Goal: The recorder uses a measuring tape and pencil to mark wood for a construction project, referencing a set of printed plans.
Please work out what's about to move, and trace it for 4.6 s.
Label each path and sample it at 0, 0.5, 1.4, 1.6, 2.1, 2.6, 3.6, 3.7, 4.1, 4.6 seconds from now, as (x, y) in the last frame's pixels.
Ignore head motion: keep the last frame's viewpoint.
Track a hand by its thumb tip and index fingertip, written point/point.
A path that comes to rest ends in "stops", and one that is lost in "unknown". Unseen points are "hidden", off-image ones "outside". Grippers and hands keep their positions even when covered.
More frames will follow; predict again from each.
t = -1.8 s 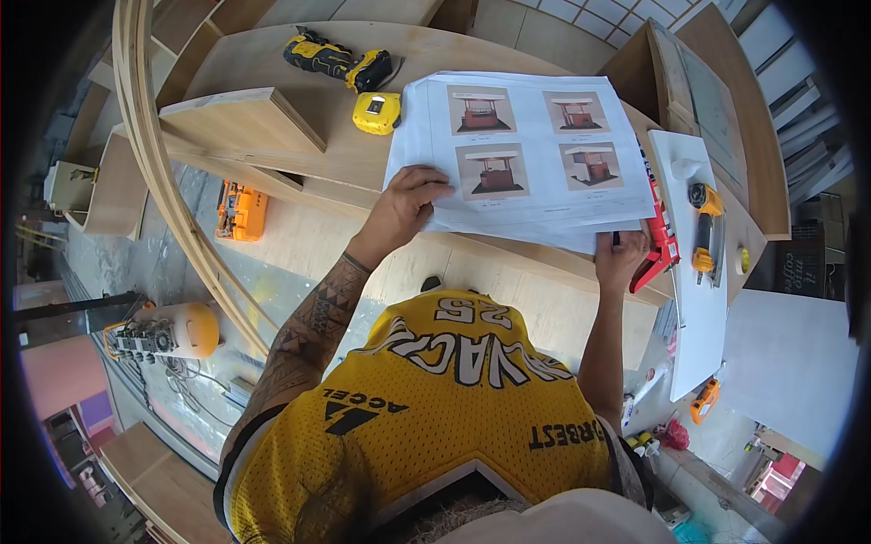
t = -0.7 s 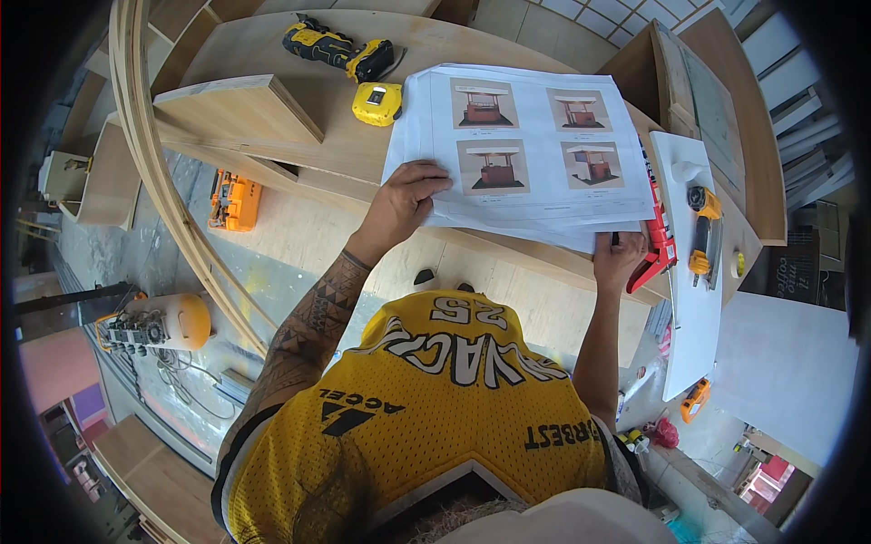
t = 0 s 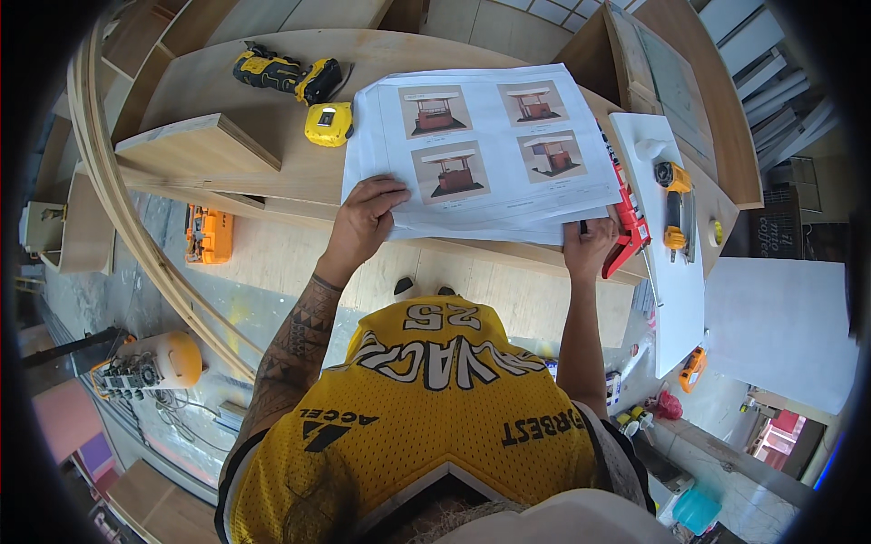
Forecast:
plan sheet with four booth renderings: (483, 144) (469, 145) (436, 154) (429, 156) (426, 156) (424, 156) (437, 168) (438, 168) (435, 80) (292, 60)
small dark metallic tape measure: (584, 228) (584, 230) (581, 234) (580, 234) (580, 233) (580, 234) (576, 233) (576, 231) (568, 231) (560, 232)
right hand: (572, 214)/(581, 202) (571, 216)/(580, 206) (569, 220)/(577, 207) (567, 221)/(576, 207) (567, 219)/(576, 209) (566, 218)/(575, 207) (563, 222)/(572, 210) (562, 220)/(572, 209) (555, 217)/(568, 204) (551, 221)/(560, 211)

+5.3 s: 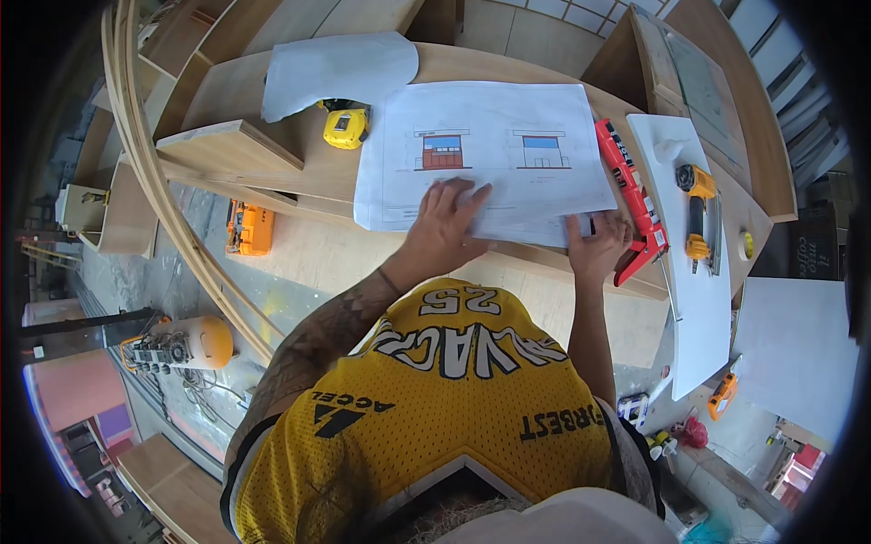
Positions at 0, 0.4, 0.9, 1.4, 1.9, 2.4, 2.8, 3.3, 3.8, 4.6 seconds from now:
plan sheet with two elevation drawings: (483, 156) (485, 154) (483, 91) (353, 68) (381, 87) (257, 97) stops
bundle of long wooden strips: (163, 207) (163, 207) (163, 207) (163, 207) (163, 207) (163, 207) (163, 207) (163, 207) (163, 207) (117, 252)
small dark metallic tape measure: (587, 226) (588, 224) (587, 222) (593, 223) (597, 228) (569, 233) (422, 284) (381, 238) (425, 255) (432, 250)
left hand: (481, 230)/(476, 179) (504, 228)/(502, 189) (441, 109)/(439, 116) (283, 75)/(304, 66) (309, 104)/(324, 99) (297, 175)/(305, 167) (227, 264)/(231, 254) (215, 261)/(222, 253) (161, 269)/(142, 285) (176, 258)/(162, 260)
right hand: (570, 211)/(590, 205) (567, 208)/(589, 206) (571, 205)/(588, 203) (583, 208)/(592, 200) (587, 214)/(594, 204) (560, 221)/(568, 214) (409, 273)/(422, 267) (371, 224)/(379, 214) (413, 232)/(426, 225) (418, 226)/(433, 219)

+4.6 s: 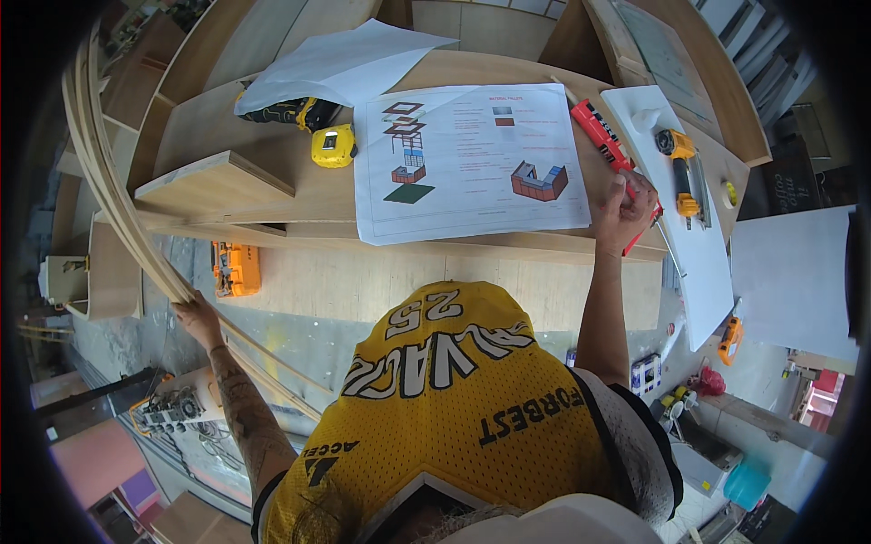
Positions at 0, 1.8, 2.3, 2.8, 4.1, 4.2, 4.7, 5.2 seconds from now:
single long wooden strip: hidden hidden (107, 297) (112, 281) (87, 310) (89, 314) (121, 309) (248, 349)
bundle of long wooden strips: (147, 252) (99, 305) (99, 305) (99, 305) (144, 326) (152, 336) (166, 348) (233, 379)
small dark metallic tape measure: (629, 192) hidden hidden hidden (79, 299) hidden hidden hidden
right hand: (617, 174)/(622, 170) (413, 161)/(413, 152) (169, 290)/(146, 248) (138, 287)/(119, 254) (79, 304)/(75, 289) (79, 307)/(77, 293) (99, 293)/(102, 278) (203, 327)/(202, 311)

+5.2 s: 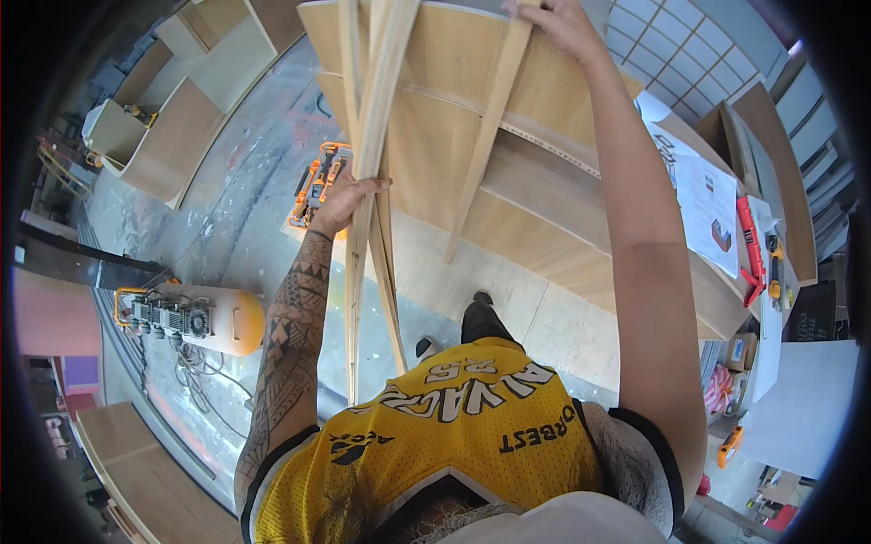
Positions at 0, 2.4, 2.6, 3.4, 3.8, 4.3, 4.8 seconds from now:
single long wooden strip: (501, 88) hidden hidden (693, 264) (691, 231) (661, 160) (620, 148)
bundle of long wooden strips: (366, 160) (109, 371) (144, 364) (167, 305) (166, 301) (144, 248) (144, 248)
small dark metallic tape measure: hidden hidden hidden (787, 223) (793, 201) (701, 123) hidden
left hand: (384, 183)/(381, 156) (208, 419)/(191, 401) (240, 414)/(224, 399) (252, 399)/(237, 386) (252, 390)/(235, 388) (264, 375)/(254, 383) (341, 362)/(347, 365)

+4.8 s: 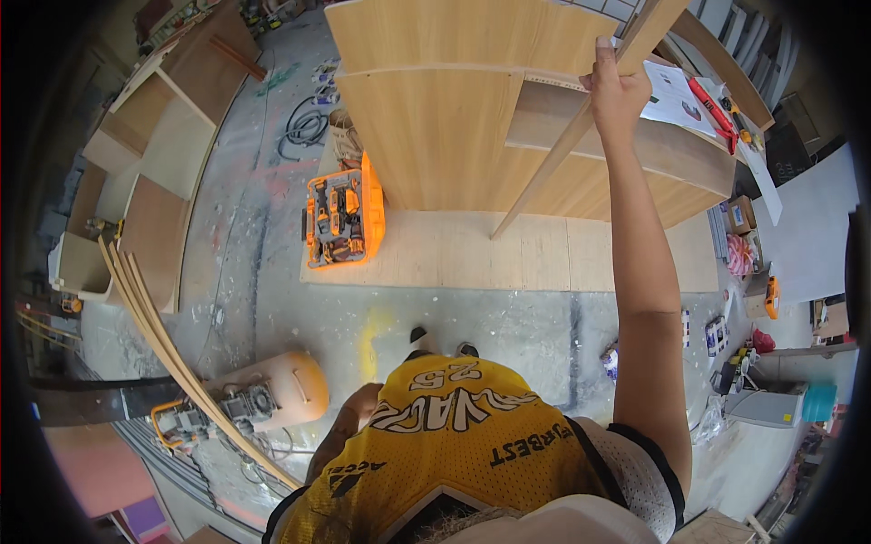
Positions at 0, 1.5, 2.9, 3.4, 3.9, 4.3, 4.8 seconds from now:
single long wooden strip: (585, 120) (593, 71) (632, 103) (620, 118) (620, 111) (614, 115) (614, 121)
left hand: (393, 386)/(399, 386) (341, 146)/(318, 129) (375, 22)/(355, 24) (407, 352)/(408, 351) (422, 344)/(425, 343) (423, 339)/(426, 339) (412, 337)/(415, 337)
right hand: (599, 34)/(597, 57) (595, 15)/(595, 28) (655, 48)/(650, 59) (656, 37)/(650, 53) (652, 35)/(654, 48) (646, 44)/(646, 56) (611, 109)/(603, 107)

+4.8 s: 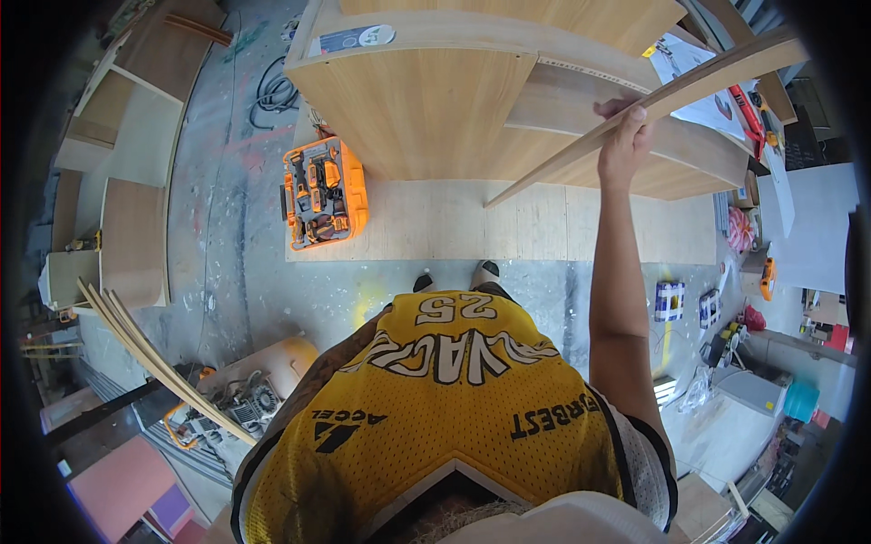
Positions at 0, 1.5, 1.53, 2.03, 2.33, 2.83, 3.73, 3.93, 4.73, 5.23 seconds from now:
plan sheet with exploded diagram: (697, 88) (697, 88) (697, 88) (697, 88) (697, 88) (697, 88) (697, 88) (697, 88) (697, 88) (705, 31)
single long wooden strip: (637, 113) (506, 66) (507, 67) (475, 41) (524, 18) (537, 21) (511, 14) outside outside outside
yellow pencil: hidden (506, 49) (506, 50) (476, 45) (523, 38) (532, 31) (514, 29) (502, 28) outside outside
small dark metallic tape measure: hidden hidden hidden hidden (557, 57) (561, 49) (541, 48) (535, 31) hidden hidden
left hand: (410, 312)/(413, 311) (516, 61)/(494, 47) (515, 59)/(493, 48) (488, 42)/(471, 39) (529, 34)/(527, 29) (537, 29)/(544, 18) (522, 27)/(524, 18) (509, 28)/(508, 20) outside (589, 2)/outside
right hand: (636, 100)/(624, 92) outside outside (523, 44)/(517, 18) (550, 68)/(551, 36) (552, 60)/(555, 27) (531, 54)/(532, 22) (532, 45)/(531, 10) (709, 47)/(707, 52) (732, 58)/(732, 68)

